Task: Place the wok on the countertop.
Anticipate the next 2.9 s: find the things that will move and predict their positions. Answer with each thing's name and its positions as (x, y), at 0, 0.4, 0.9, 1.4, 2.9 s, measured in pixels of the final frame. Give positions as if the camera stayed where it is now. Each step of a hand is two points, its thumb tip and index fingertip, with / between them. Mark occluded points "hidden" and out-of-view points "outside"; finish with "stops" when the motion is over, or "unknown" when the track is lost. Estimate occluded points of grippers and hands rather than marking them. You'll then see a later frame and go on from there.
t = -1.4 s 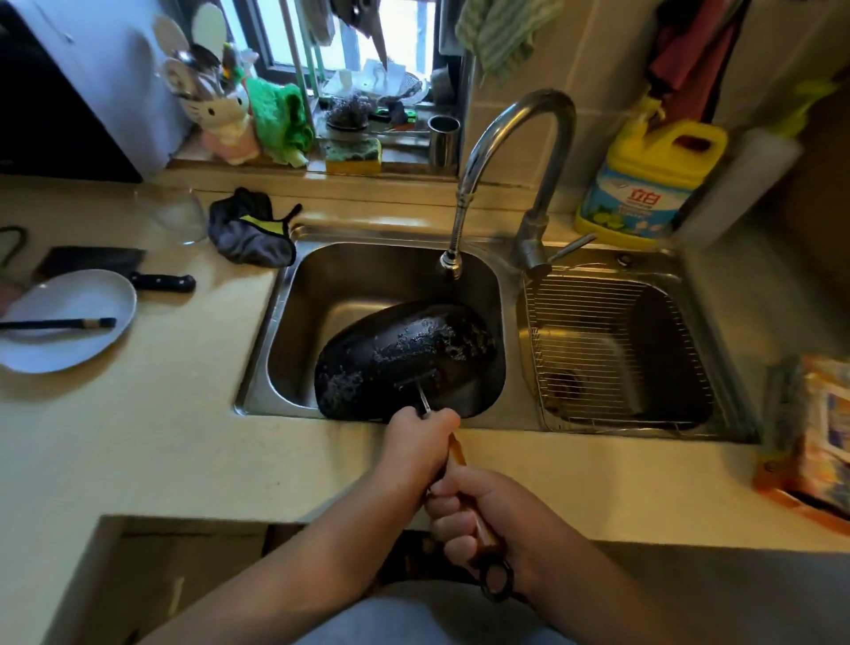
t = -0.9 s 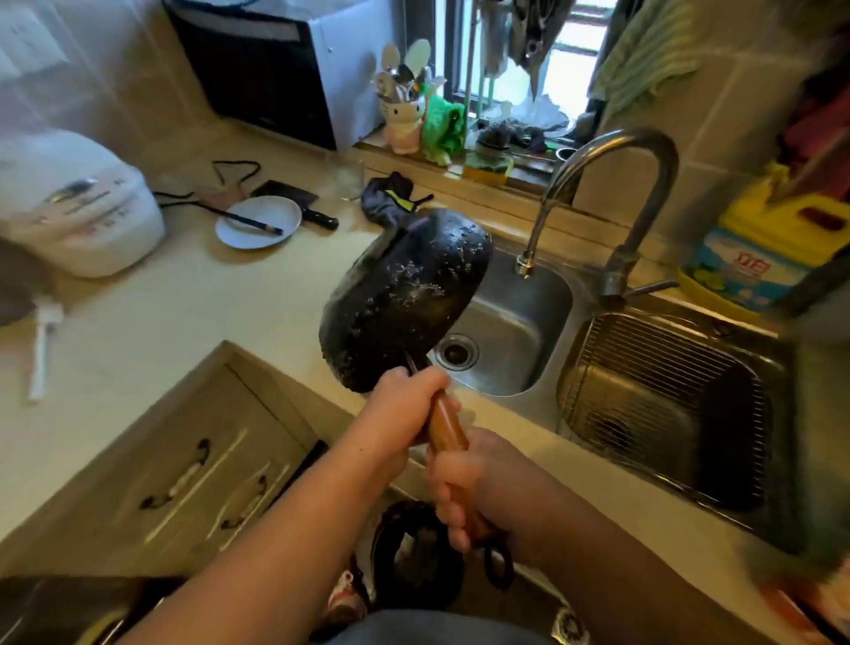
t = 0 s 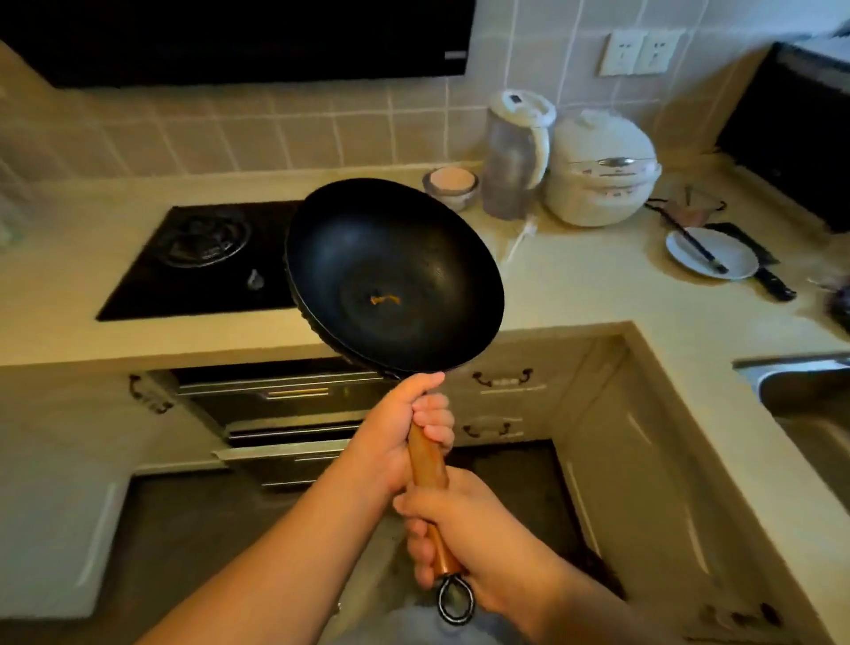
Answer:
black wok with wooden handle: (394, 279) (111, 293) outside outside outside
left hand: (450, 377)/(430, 399) (223, 388)/(230, 394) (68, 364)/(69, 376) (24, 294)/(18, 298) outside
right hand: (393, 510)/(403, 512) (182, 522)/(173, 516) (40, 464)/(25, 466) (5, 356)/outside outside

